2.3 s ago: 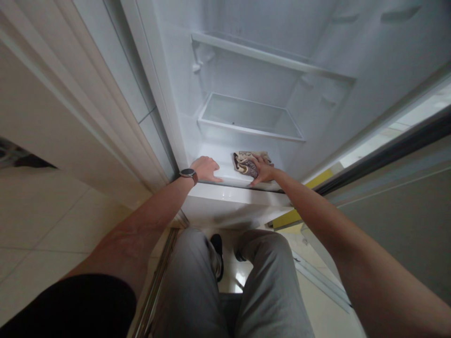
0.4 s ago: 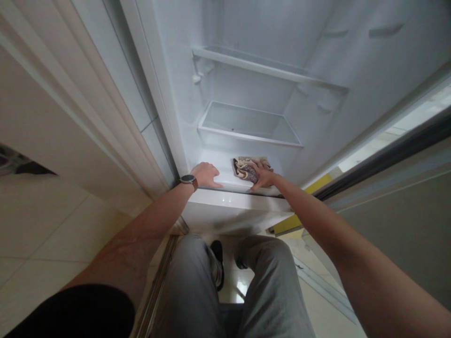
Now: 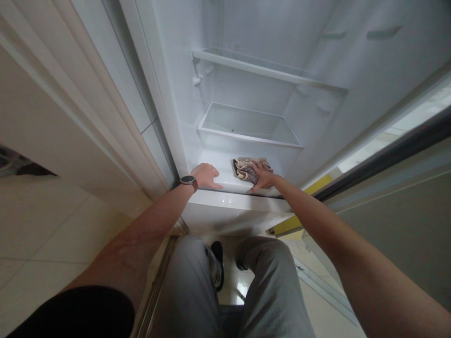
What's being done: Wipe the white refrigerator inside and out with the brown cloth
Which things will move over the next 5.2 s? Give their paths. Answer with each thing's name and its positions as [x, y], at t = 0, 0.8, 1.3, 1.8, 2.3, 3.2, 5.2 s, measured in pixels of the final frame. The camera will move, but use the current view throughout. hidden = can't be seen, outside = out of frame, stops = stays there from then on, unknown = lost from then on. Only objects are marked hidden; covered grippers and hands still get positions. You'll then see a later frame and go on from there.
brown patterned cloth: [252, 169] [252, 169] [252, 170] [251, 169] [251, 169] [251, 169] [263, 146]

